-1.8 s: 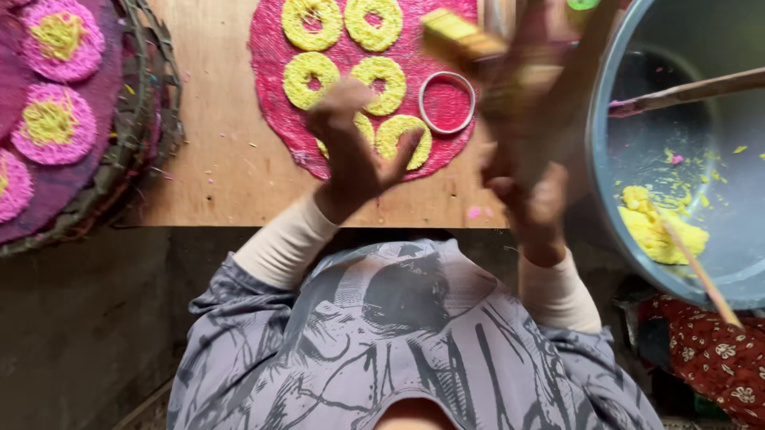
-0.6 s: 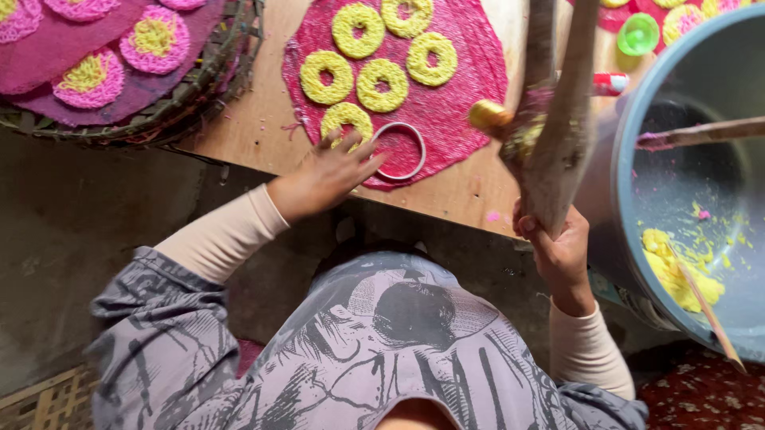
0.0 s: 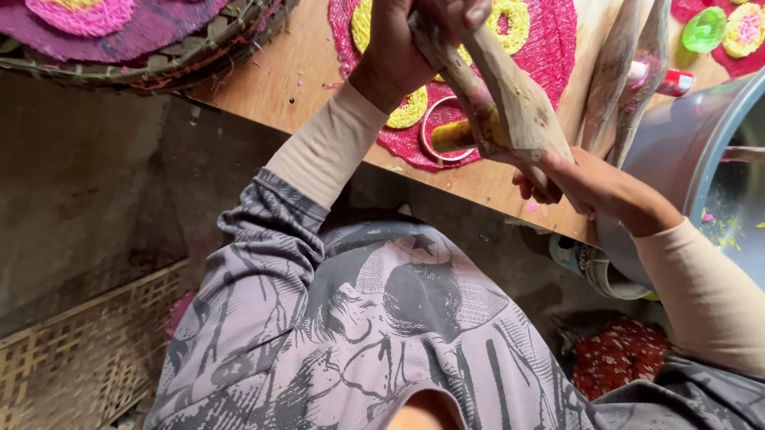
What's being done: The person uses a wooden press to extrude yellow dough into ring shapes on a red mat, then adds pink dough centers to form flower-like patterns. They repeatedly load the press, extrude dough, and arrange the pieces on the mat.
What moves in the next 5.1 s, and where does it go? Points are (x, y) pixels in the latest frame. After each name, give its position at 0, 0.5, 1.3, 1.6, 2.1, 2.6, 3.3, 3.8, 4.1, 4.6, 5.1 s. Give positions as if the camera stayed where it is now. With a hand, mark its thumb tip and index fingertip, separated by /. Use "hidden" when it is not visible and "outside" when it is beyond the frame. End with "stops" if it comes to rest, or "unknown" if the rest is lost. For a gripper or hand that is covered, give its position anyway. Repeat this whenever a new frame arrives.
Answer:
wooden press half with brass barrel: (480, 122) (455, 126) (479, 120) (483, 123) (495, 97) (513, 178) (443, 193) (450, 195) (450, 154) (411, 97) (416, 109)
wooden press half with white plunger: (524, 113) (488, 116) (517, 117) (524, 125) (535, 106) (561, 171) (650, 264) (670, 243) (577, 139) (518, 134) (521, 145)
left hand: outside/(436, 10) outside/(387, 34) (443, 24)/(462, 36) (464, 101)/(465, 103) (421, 97)/(445, 50) (529, 185)/(534, 169) (450, 201)/(480, 173) (470, 199)/(491, 175) (494, 199)/(508, 144) (463, 140)/(438, 97) (467, 153)/(442, 115)
right hand: (555, 154)/(525, 178) (519, 144)/(524, 182) (535, 153)/(544, 182) (542, 159)/(540, 185) (548, 146)/(533, 174) (623, 33)/(649, 22) (764, 283)/(727, 291) outside/(739, 262) (638, 157)/(622, 156) (594, 210)/(610, 192) (570, 207)/(583, 187)

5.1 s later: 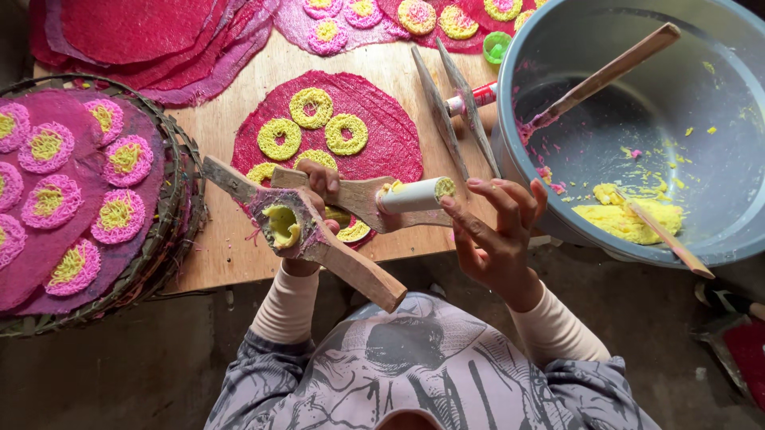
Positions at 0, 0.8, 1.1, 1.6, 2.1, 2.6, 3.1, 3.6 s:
wooden press half with brass barrel: (287, 225) (289, 232) (289, 226) (279, 218) (280, 214) (279, 212) (301, 198) (314, 191)
wooden press half with white plunger: (382, 203) (389, 216) (389, 218) (383, 212) (383, 213) (385, 213) (403, 217) (414, 220)
left hand: (339, 231)/(316, 216) (342, 239)/(323, 226) (340, 235)/(322, 221) (327, 229)/(312, 216) (328, 226)/(312, 214) (326, 225)/(311, 214) (342, 220)/(330, 204) (358, 216)/(345, 202)
right hand: (458, 222)/(446, 203) (468, 223)/(453, 204) (486, 213)/(482, 208) (501, 220)/(506, 213) (497, 221)/(500, 216) (506, 225)/(497, 220) (572, 267)/(563, 273) (538, 282)/(539, 268)

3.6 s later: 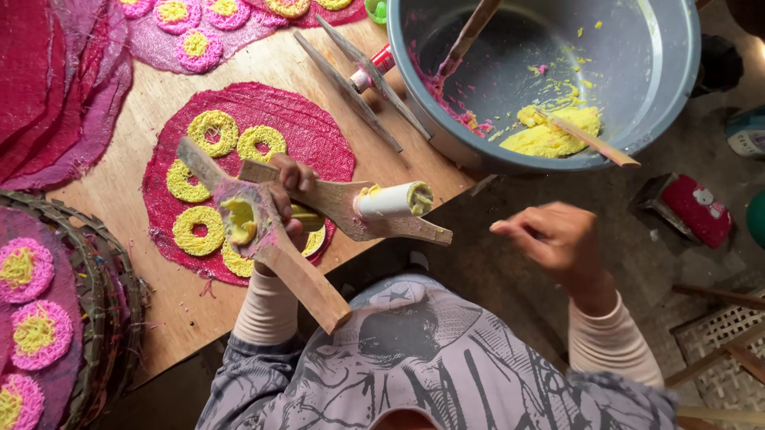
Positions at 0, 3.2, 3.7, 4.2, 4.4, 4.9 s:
wooden press half with brass barrel: (245, 220) (196, 276) (198, 266) (200, 254) (281, 195) (335, 108)
wooden press half with white plunger: (359, 209) (200, 159) (197, 151) (194, 141) (231, 68) (238, 79)
thin wooden spatula with yellow dough: (592, 141) (558, 178) (602, 104) (596, 123) (612, 104) (434, 89)
left hand: (301, 228)/(283, 218) (189, 268)/(178, 285) unknown
right hand: (494, 222)/(491, 209) (574, 170)/(584, 170) (617, 92)/(628, 92) (616, 117)/(614, 116) (653, 94)/(643, 89) (462, 92)/(453, 87)

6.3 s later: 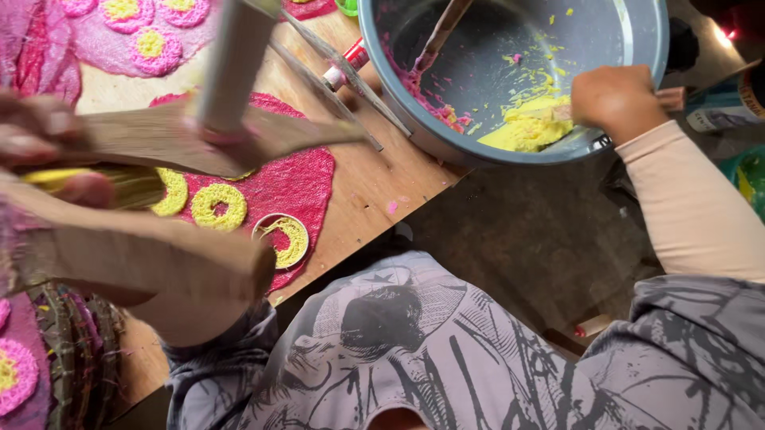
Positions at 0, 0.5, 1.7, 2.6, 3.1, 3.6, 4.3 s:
wooden press half with brass barrel: (30, 233) (134, 215) (316, 181) (283, 217) (299, 225) (286, 203) (179, 247)
wooden press half with white plunger: (215, 134) (313, 240) (374, 139) (305, 186) (315, 195) (311, 169) (197, 184)
left hand: (59, 189)/(34, 140) (210, 157)/(192, 113) (291, 217)/(277, 170) (153, 199)/(203, 190) (158, 199)/(195, 190) (308, 211)/(287, 180) (225, 221)/(185, 212)
right hand: (579, 112)/(589, 101) (303, 247)/(273, 233) (408, 201)/(368, 181) (351, 199)/(368, 204) (369, 196)/(388, 205) (353, 192)/(323, 201) (325, 251)/(291, 200)

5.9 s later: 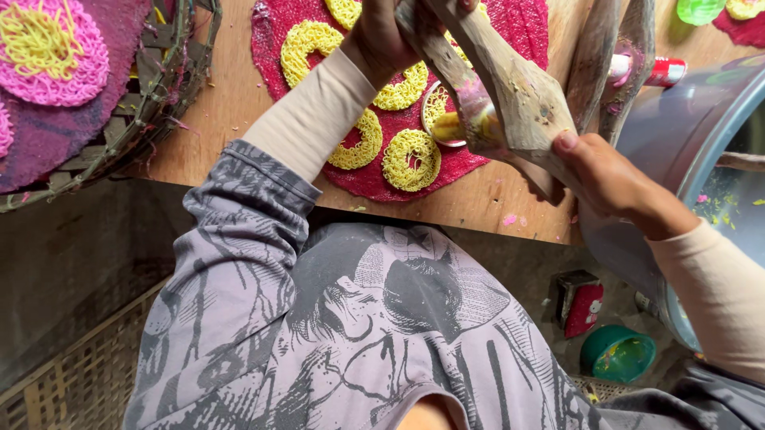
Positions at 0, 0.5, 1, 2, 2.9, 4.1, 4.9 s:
wooden press half with brass barrel: (478, 117) (467, 89) (491, 100) (285, 48) (574, 45) (294, 219) (274, 238)
wooden press half with white plunger: (526, 105) (521, 83) (545, 96) outside (613, 65) (293, 194) (269, 218)
white ring mold: (453, 112) (453, 112) (453, 112) (514, 68) stops
round red mesh mat: (400, 78) (400, 78) (400, 78) (400, 78) (400, 78) (400, 78) (413, 97)
right hand: (567, 135)/(542, 183) (541, 118)/(547, 159) (567, 135)/(568, 180) (478, 117)/(571, 37) (527, 150)/(526, 118) (497, 140)/(498, 129) outside

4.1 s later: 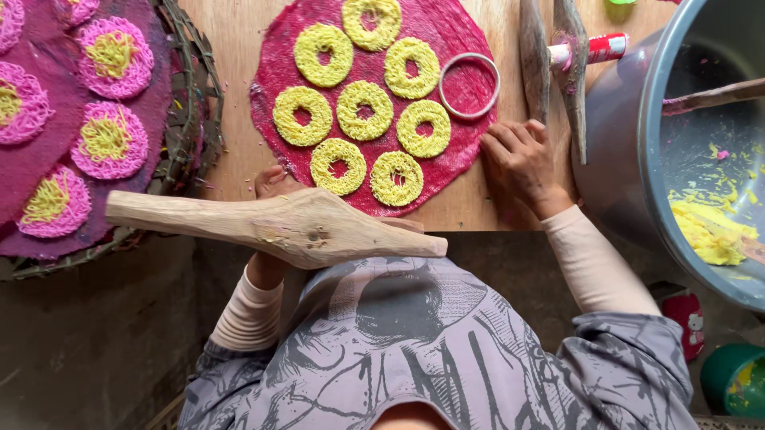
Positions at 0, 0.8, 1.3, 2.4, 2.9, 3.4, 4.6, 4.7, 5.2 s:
wooden press half with brass barrel: (308, 248) (300, 275) (317, 266) (257, 207) (342, 180) (475, 168) (452, 160) (451, 163) (487, 164)
wooden press half with white plunger: (305, 227) (294, 258) (315, 254) (259, 176) (363, 158) (515, 154) (488, 150) (489, 157) (526, 166)
white ring mold: (469, 86) (469, 86) (469, 86) (432, 177) (422, 174) stops
round red mesh mat: (373, 98) (393, 129) (380, 73) (365, 118) stops
left hand: (329, 217)/(307, 180) (301, 249)/(294, 228) (324, 252)/(306, 226) (300, 197)/(265, 161) (356, 182)/(368, 147) unknown
right hand: (486, 149)/(484, 140) (353, 19)/(353, 15) outside (425, 210)/(460, 151) (471, 194)/(482, 129) (535, 189)/(520, 224) (501, 181)/(530, 202) (511, 188)/(531, 207) (532, 208)/(536, 224)

